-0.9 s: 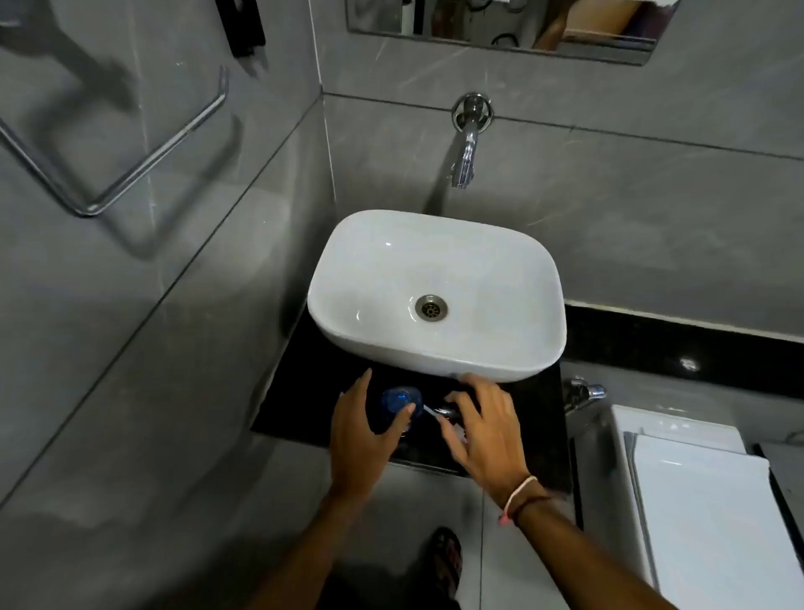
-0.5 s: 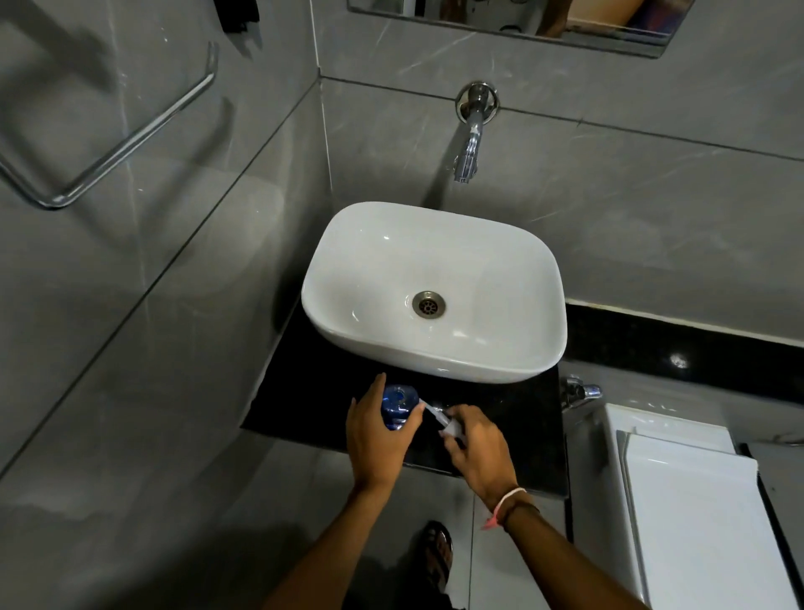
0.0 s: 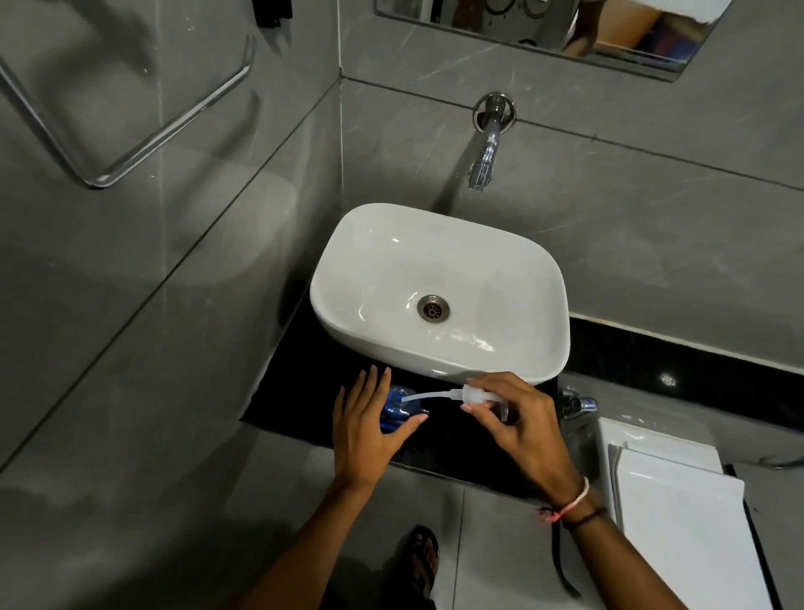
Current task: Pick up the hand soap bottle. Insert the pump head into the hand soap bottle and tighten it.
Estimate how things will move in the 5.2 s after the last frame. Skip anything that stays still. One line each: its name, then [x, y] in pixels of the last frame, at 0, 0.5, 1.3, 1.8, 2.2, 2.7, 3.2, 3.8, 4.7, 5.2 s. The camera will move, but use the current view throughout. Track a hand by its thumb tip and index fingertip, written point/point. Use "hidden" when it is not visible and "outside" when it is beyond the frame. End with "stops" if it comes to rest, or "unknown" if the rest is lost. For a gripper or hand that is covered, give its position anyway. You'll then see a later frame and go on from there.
white pump head with tube: [474, 395] [400, 391] [399, 396] stops
left hand: [423, 414]/[384, 374] [417, 412]/[382, 377] [408, 415]/[385, 379] [410, 420]/[386, 378] [410, 418]/[385, 377] [405, 428]/[385, 380] [406, 429]/[385, 383] [403, 430]/[383, 386] [414, 423]/[382, 387] [413, 428]/[382, 388]
right hand: [465, 405]/[466, 383] [408, 396]/[392, 381] [396, 424]/[407, 392] [398, 420]/[409, 388] [396, 410]/[406, 387] [390, 407]/[394, 384] [396, 404]/[394, 385] [396, 399]/[393, 389] [395, 393]/[408, 392] [406, 414]/[395, 376]

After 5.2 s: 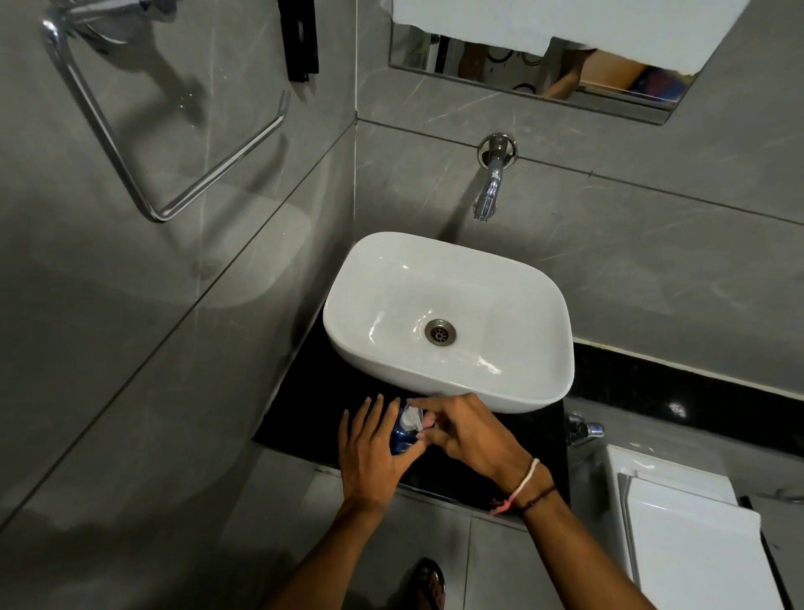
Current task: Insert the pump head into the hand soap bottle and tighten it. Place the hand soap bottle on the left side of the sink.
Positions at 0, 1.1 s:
blue hand soap bottle: [404, 433] [313, 413]
white pump head with tube: [412, 418] [309, 396]
left hand: [421, 449]/[391, 409] [336, 417]/[304, 384]
right hand: [416, 433]/[405, 396] [445, 418]/[472, 374]

